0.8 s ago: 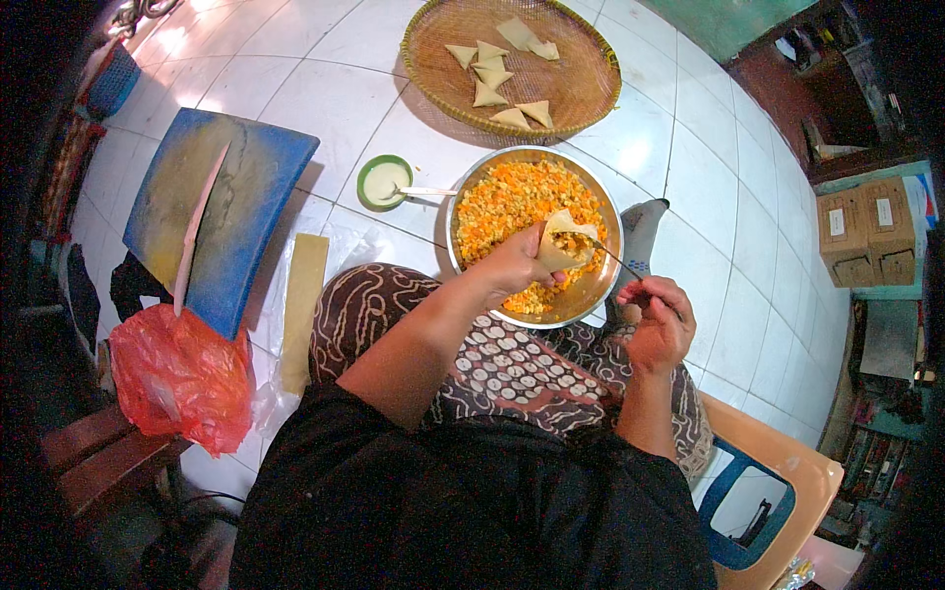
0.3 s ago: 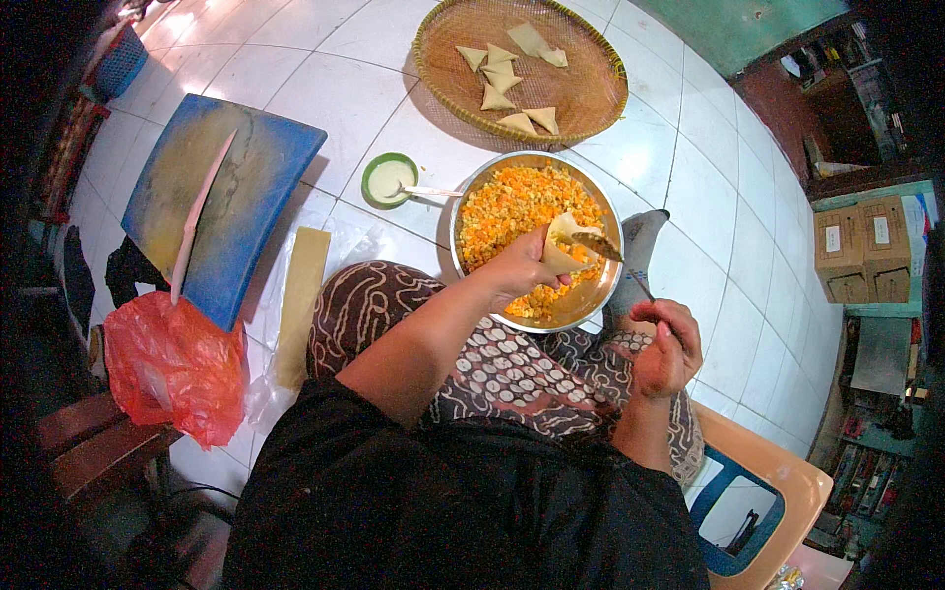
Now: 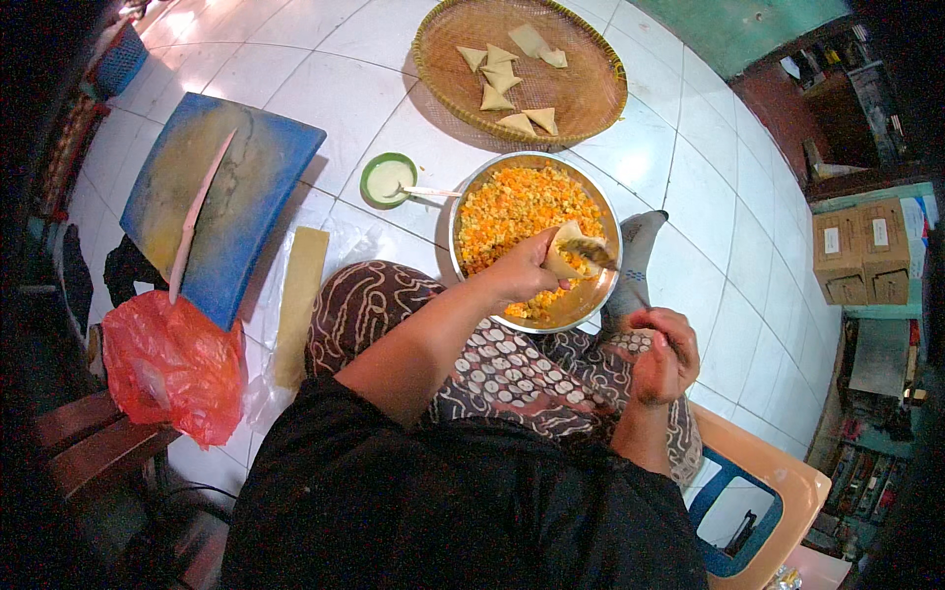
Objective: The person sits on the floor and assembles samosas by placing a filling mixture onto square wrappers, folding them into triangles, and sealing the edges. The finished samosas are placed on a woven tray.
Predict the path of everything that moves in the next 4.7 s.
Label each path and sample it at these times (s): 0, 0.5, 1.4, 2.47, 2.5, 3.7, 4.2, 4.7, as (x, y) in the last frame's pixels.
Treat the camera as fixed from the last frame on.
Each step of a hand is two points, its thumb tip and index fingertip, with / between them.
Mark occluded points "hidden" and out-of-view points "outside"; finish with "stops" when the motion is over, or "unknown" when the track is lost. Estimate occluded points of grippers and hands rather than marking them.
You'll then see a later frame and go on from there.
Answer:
samosa wrapper: (570, 251) (569, 253) (555, 218) (564, 256) (563, 255) (564, 244) (561, 226) (578, 291)
metal spoon: (611, 265) (613, 264) (566, 301) (618, 267) (618, 268) (608, 261) (564, 266) (564, 266)
left hand: (564, 288)/(580, 234) (573, 280)/(579, 248) (562, 241)/(561, 211) (565, 288)/(572, 256) (566, 286)/(573, 256) (573, 268)/(572, 251) (568, 257)/(570, 233) (572, 304)/(582, 300)
right hand: (652, 336)/(646, 318) (652, 334)/(646, 317) (589, 290)/(585, 287) (658, 332)/(650, 311) (662, 332)/(655, 311) (639, 339)/(638, 323) (618, 310)/(621, 285) (596, 335)/(594, 304)

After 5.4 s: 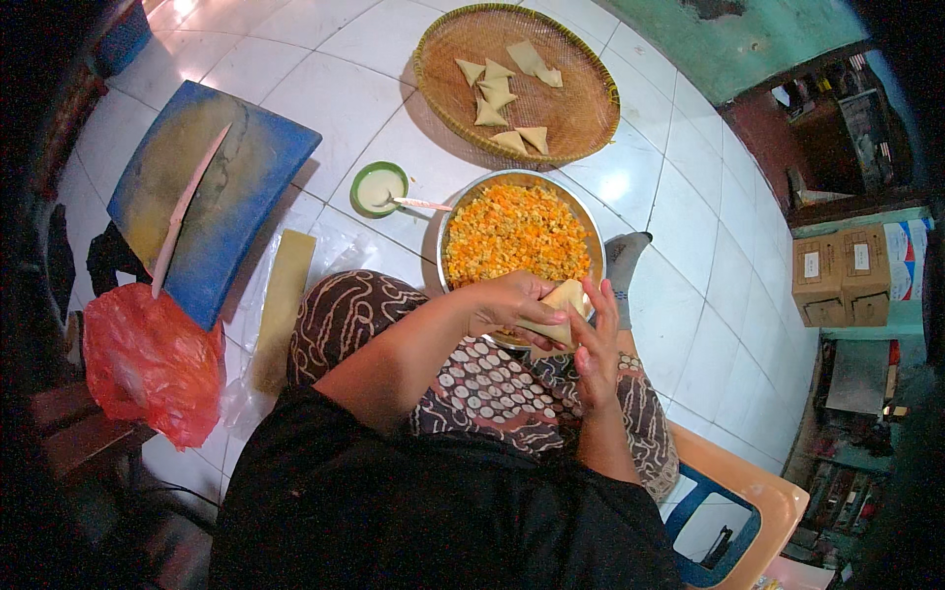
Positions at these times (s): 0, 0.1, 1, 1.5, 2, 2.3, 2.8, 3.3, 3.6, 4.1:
samosa wrapper: (564, 310) (564, 307) (583, 320) (577, 324) (568, 329) (567, 325) (557, 306) (541, 312) (530, 282) (553, 284)
left hand: (567, 316)/(572, 318) (568, 314)/(575, 314) (582, 326)/(590, 317) (560, 299)/(575, 305) (538, 288)/(561, 307) (533, 267)/(562, 292) (558, 286)/(562, 315) (548, 286)/(553, 298) (523, 258)/(534, 267) (529, 266)/(549, 279)
right hand: (559, 347)/(561, 306) (561, 346)/(564, 303) (591, 336)/(581, 290) (570, 332)/(575, 295) (553, 336)/(551, 304) (537, 342)/(546, 299) (566, 314)/(543, 309) (539, 322)/(529, 308) (566, 316)/(573, 293) (556, 315)/(563, 292)

